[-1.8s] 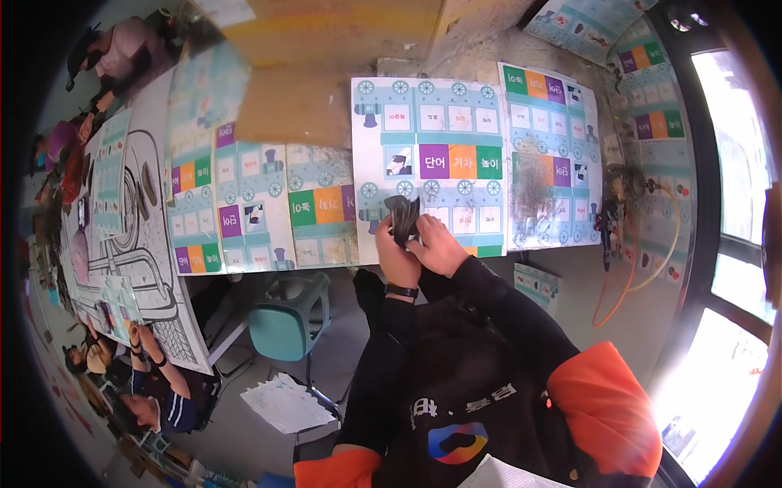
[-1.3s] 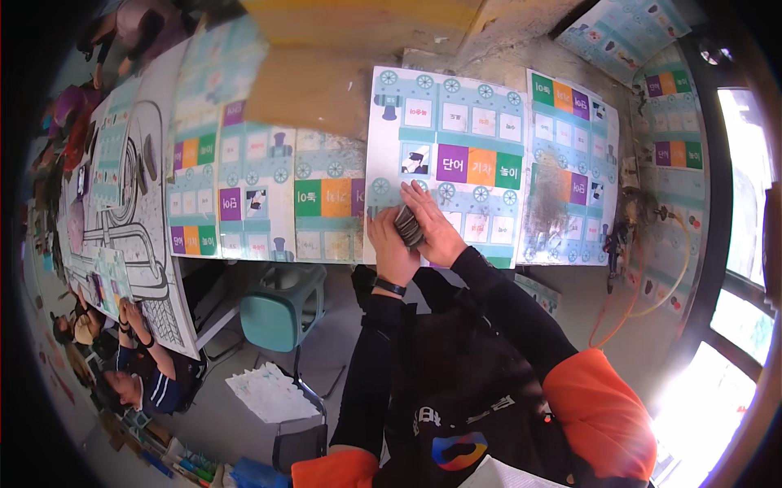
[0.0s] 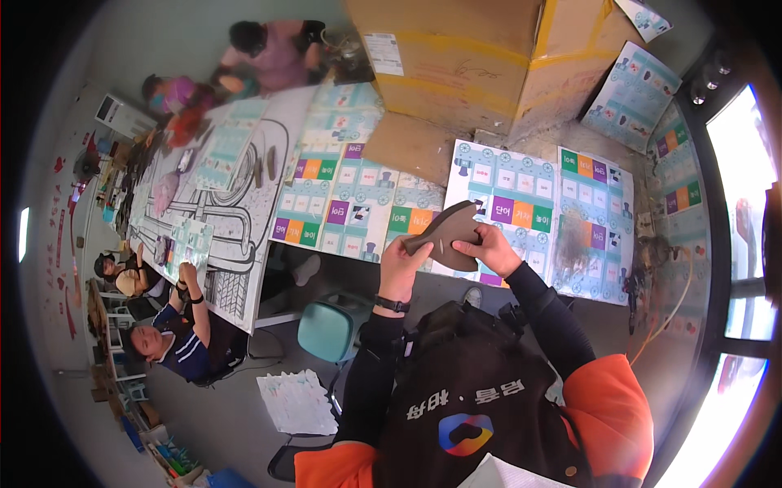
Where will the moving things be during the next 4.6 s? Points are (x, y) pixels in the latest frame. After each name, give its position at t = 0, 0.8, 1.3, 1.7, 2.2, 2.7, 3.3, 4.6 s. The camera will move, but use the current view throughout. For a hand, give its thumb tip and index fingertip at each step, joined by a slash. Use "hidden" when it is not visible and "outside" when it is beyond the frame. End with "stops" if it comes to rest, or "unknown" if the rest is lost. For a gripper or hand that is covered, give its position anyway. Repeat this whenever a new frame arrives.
stack of brown fabric cutouts: (450, 235) (452, 283) (522, 273) (523, 272) (518, 262) (517, 243) (517, 241) (521, 247)
left hand: (429, 246)/(422, 236) (427, 295)/(415, 283) (503, 276)/(499, 265) (508, 263)/(503, 244) (513, 245)/(519, 235) (515, 259)/(507, 236) (519, 257)/(507, 235) (512, 259)/(516, 240)
right hand: (457, 244)/(456, 238) (456, 303)/(467, 286) (526, 285)/(521, 273) (535, 283)/(529, 278) (534, 262)/(536, 247) (520, 257)/(531, 234) (522, 253)/(531, 232) (574, 260)/(579, 242)

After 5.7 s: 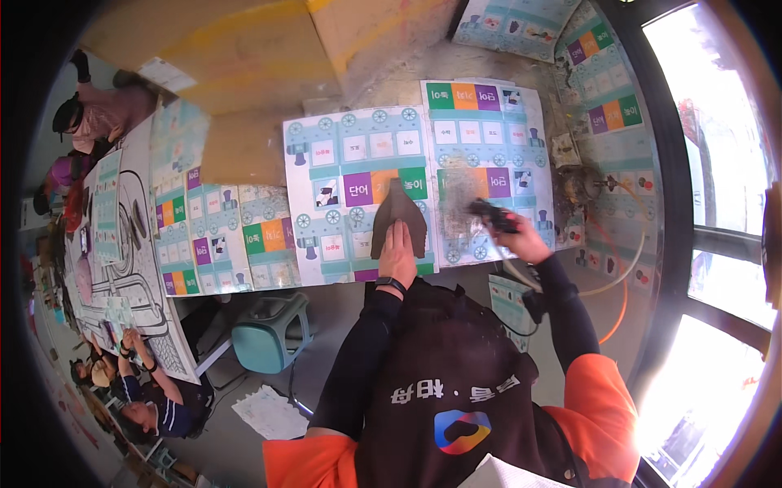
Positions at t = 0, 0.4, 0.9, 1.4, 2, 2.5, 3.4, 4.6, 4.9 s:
stack of brown fabric cutouts: (398, 220) (398, 220) (398, 220) (398, 220) (398, 220) (402, 220) (420, 243) (155, 326) (140, 258)
black spray gun with hoses: (491, 216) (422, 204) (421, 193) (418, 201) (420, 187) (456, 206) (557, 233) hidden hidden
left hand: (404, 249)/(403, 223) (409, 248)/(406, 222) (410, 247)/(407, 223) (410, 247)/(406, 222) (410, 249)/(406, 224) (402, 239)/(395, 219) (408, 245)/(399, 220) (193, 306)/(191, 291) (169, 245)/(165, 239)
right hand: (501, 239)/(491, 223) (437, 216)/(433, 215) (435, 203)/(431, 197) (437, 213)/(431, 206) (436, 199)/(432, 193) (469, 230)/(463, 214) (421, 262)/(420, 208) (197, 304)/(189, 275) (211, 243)/(206, 221)

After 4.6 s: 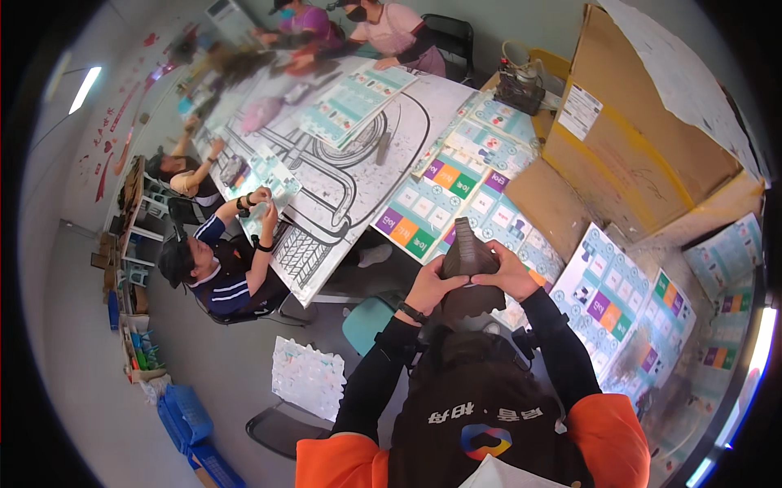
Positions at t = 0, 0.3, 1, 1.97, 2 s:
stack of brown fabric cutouts: (469, 268) (438, 187) (409, 112) (406, 121) (406, 121)
left hand: (466, 277)/(462, 262) (441, 201)/(436, 192) (411, 120)/(403, 120) (279, 386)/(263, 380) (283, 392)/(267, 387)
right hand: (474, 279)/(478, 251) (495, 243)/(503, 224) (539, 305)/(541, 304) (555, 169)/(567, 161) (537, 167)/(556, 153)

